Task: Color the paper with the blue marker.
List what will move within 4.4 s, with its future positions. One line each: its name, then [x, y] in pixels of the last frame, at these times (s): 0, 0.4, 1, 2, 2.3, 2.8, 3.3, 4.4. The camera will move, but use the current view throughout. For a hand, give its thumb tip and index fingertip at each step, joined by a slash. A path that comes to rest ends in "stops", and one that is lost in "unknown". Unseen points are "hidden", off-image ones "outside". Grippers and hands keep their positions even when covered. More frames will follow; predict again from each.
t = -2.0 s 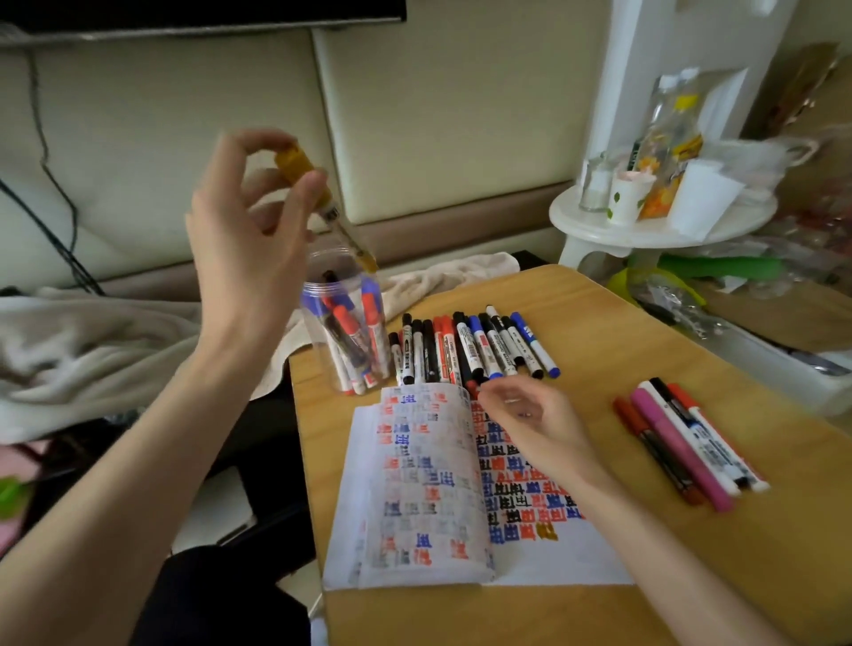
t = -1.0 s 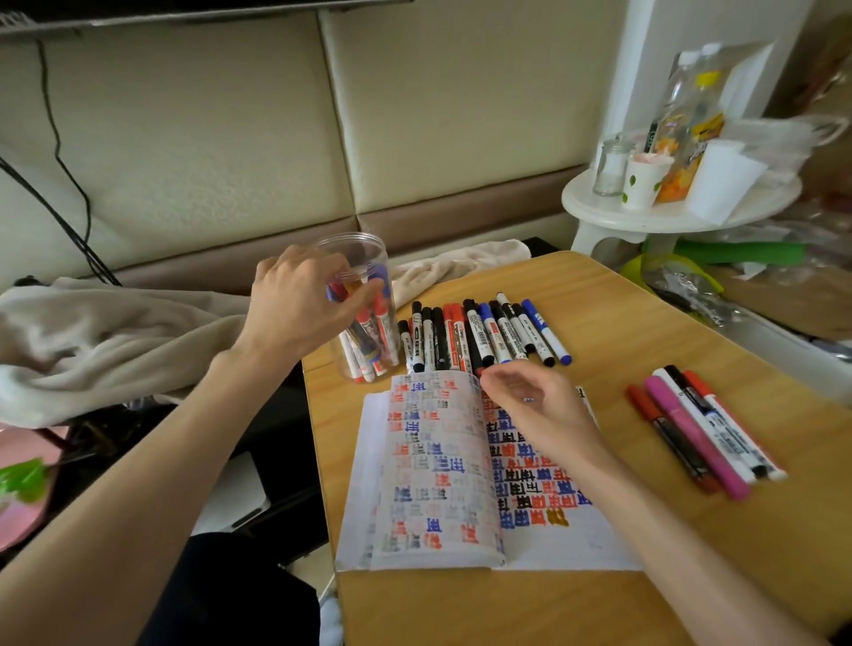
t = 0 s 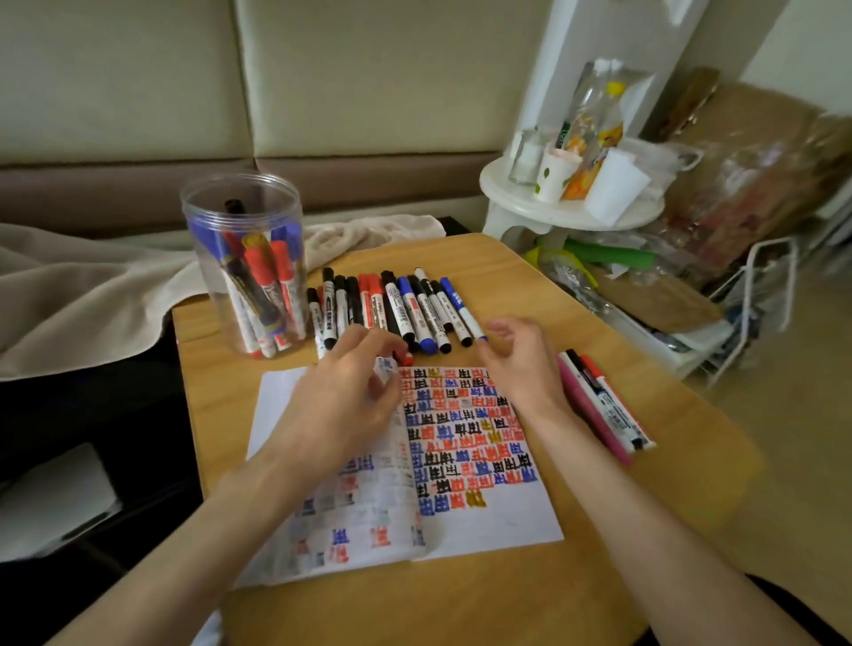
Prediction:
blue and white marker: [463, 310] [496, 304] [550, 411] [597, 425] [585, 446] [576, 452] [567, 457] [565, 461]
blue marker cap: [449, 286] [468, 299] [472, 418] [431, 430] [428, 459] [423, 460] stops
left hand: [403, 370]/[409, 341] [406, 369]/[414, 347] [483, 430]/[478, 417] [442, 437]/[443, 449] [446, 473]/[441, 460] [438, 470]/[436, 454] stops
right hand: [479, 338]/[487, 323] [519, 312]/[527, 310] [556, 390]/[541, 399] [556, 424]/[547, 423] [526, 447]/[522, 449] [510, 465]/[517, 470] [500, 470]/[510, 476] [501, 479]/[510, 482]

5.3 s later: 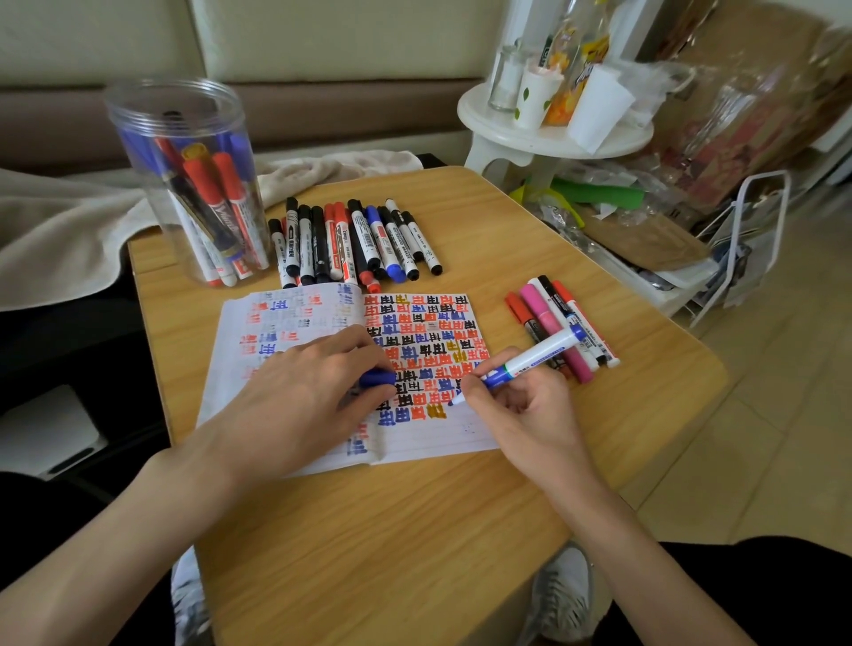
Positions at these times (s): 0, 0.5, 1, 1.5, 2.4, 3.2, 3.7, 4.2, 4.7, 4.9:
blue and white marker: [520, 364] [527, 363] [531, 359] [526, 360] [512, 333] [445, 331] [426, 347] [426, 353] [517, 324] [531, 325]
blue marker cap: [378, 378] [378, 378] [378, 377] [378, 378] [404, 364] [386, 355] [372, 346] [373, 347] [489, 299] [502, 303]
left hand: [396, 388]/[395, 374] [396, 390]/[394, 374] [396, 389]/[394, 373] [397, 389]/[396, 373] [424, 383]/[419, 354] [407, 369]/[406, 350] [385, 348]/[389, 344] [381, 350]/[389, 342] [411, 335]/[410, 288] [419, 334]/[422, 297]
right hand: [462, 382]/[471, 387] [468, 379]/[475, 384] [472, 380]/[478, 386] [468, 389]/[477, 394] [471, 341]/[463, 342] [469, 344]/[458, 342] [446, 368]/[436, 341] [441, 370]/[432, 348] [505, 346]/[524, 334] [514, 347]/[536, 334]

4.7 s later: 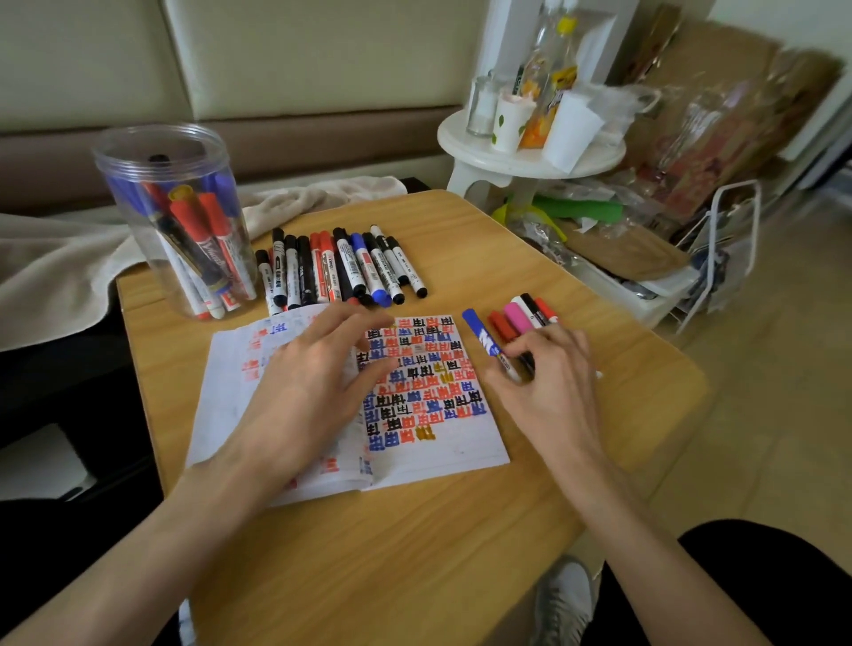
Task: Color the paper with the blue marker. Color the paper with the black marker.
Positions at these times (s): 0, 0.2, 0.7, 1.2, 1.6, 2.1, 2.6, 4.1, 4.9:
blue and white marker: [494, 349] [509, 349] [507, 360] stops
black and white marker: [385, 270] [385, 270] [385, 270] [378, 264] [407, 265] [425, 322] [449, 350] [448, 353] [450, 345]
black marker cap: [370, 241] [370, 241] [370, 241] [363, 236] [377, 265] [369, 345] [388, 366] stops
left hand: [397, 361]/[394, 315] [404, 359]/[406, 322] [378, 347]/[390, 325] [343, 342]/[358, 318] [347, 343]/[361, 328] [385, 356]/[381, 334] [407, 373]/[407, 376] [392, 368]/[384, 393] [398, 372]/[400, 390]
right hand: [490, 365]/[509, 352] [499, 366]/[520, 352] [462, 327]/[478, 318] [391, 286]/[408, 288] [431, 269]/[442, 264] [486, 289]/[469, 304] [433, 346]/[423, 360] [421, 346]/[408, 369] [426, 350]/[412, 361]

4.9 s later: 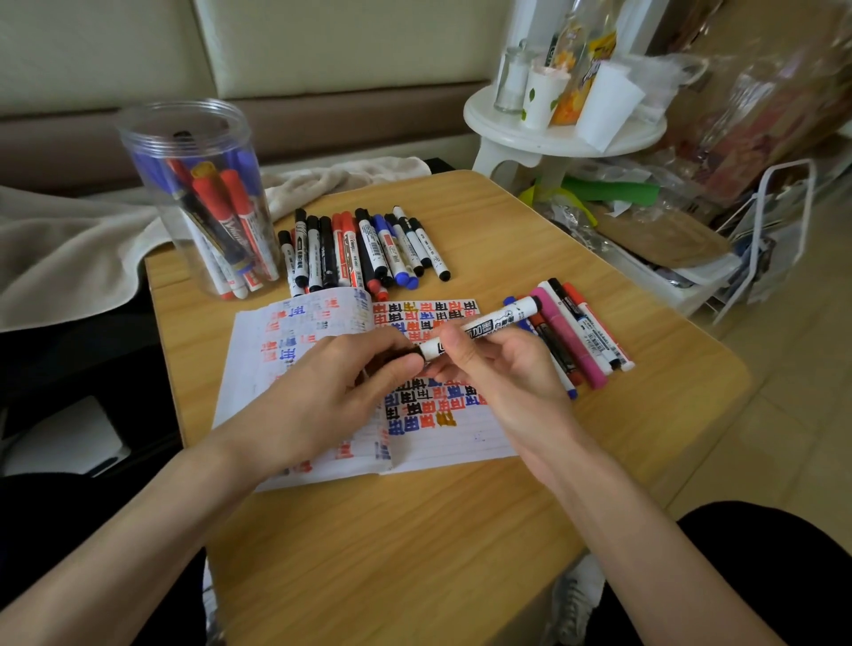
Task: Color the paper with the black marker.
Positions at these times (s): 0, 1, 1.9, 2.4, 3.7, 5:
left hand: [419, 355]/[420, 374] [413, 360]/[413, 382] [414, 361]/[420, 373] [411, 366]/[415, 389] [422, 363]/[408, 399] [413, 364]/[417, 388]
right hand: [448, 334]/[433, 345] [453, 328]/[441, 366] [450, 332]/[437, 341] [449, 340]/[437, 341] [444, 330]/[443, 375] [439, 335]/[432, 372]

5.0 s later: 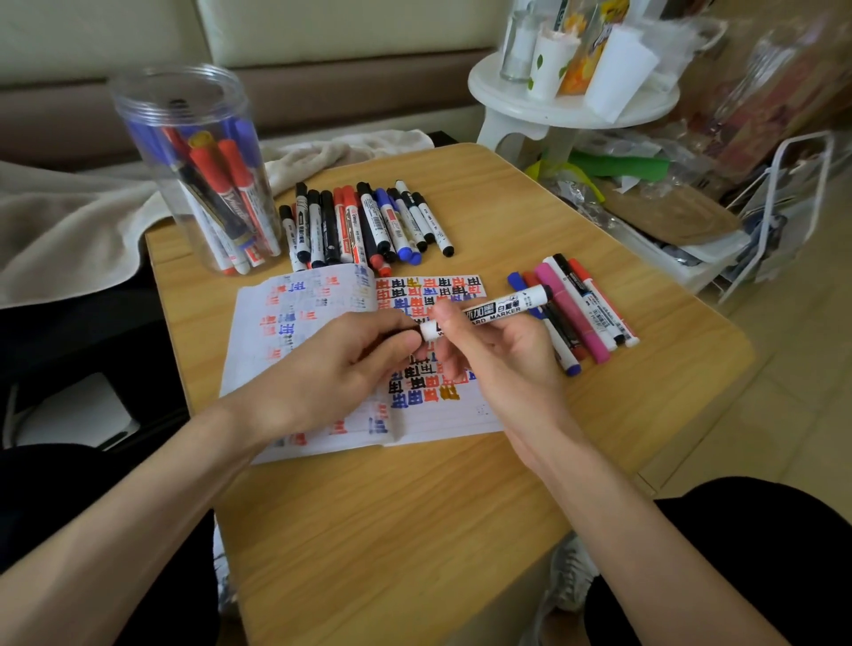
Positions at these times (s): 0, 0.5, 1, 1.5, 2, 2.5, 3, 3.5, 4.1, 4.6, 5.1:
black and white marker: [478, 314] [487, 313] [481, 308] [479, 306] [465, 293] [414, 319] [417, 334] [415, 343] [360, 305] [389, 303] [473, 281]
black marker cap: [413, 333] [419, 329] [417, 324] [420, 327] [407, 325] [476, 324] [477, 324] [475, 332] [448, 323] [410, 316] [421, 342]
left hand: [416, 338]/[420, 362] [427, 334]/[430, 357] [425, 328]/[421, 342] [425, 327]/[413, 364] [423, 331]/[428, 336] [399, 317]/[390, 304] [434, 328]/[431, 344] [430, 343]/[430, 377] [399, 346]/[384, 317] [419, 326]/[417, 302] [425, 356]/[421, 333]
right hand: [442, 308]/[435, 346] [457, 297]/[448, 351] [448, 292]/[437, 338] [447, 293]/[446, 345] [443, 304]/[423, 311] [434, 300]/[440, 338] [453, 302]/[482, 359] [447, 315]/[471, 367] [443, 323]/[438, 311] [426, 325]/[421, 308] [499, 271]/[483, 269]

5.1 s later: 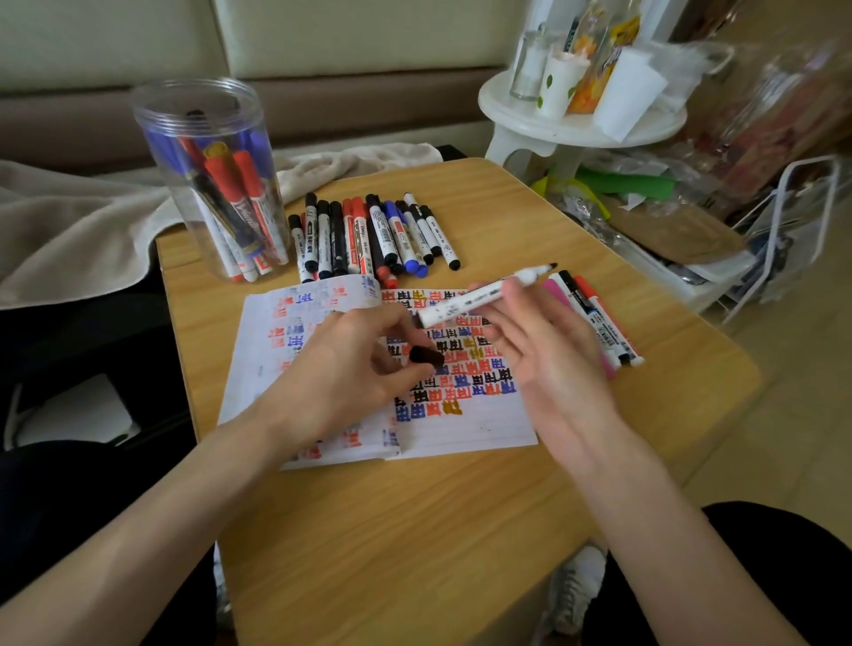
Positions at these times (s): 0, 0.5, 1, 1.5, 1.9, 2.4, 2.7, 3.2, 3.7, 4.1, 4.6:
black and white marker: [479, 297] [553, 321] [547, 356] [545, 351] [540, 359] [536, 360] [535, 362] [539, 363] [540, 364] [545, 364] [537, 364]
black marker cap: [426, 356] [411, 376] [406, 380] [403, 386] stops
left hand: [429, 370]/[427, 347] [426, 390]/[420, 367] [419, 395]/[416, 373] [410, 403]/[409, 374] [414, 401]/[411, 376] stops
right hand: [506, 288]/[490, 285] [522, 343]/[509, 331] [498, 367]/[502, 356] [495, 365]/[492, 371] [487, 374]/[487, 379] [484, 379]/[482, 380] [481, 385]/[479, 384] [485, 385]/[482, 389] [486, 386]/[481, 384] [492, 385]/[487, 382] [488, 382]/[481, 386]

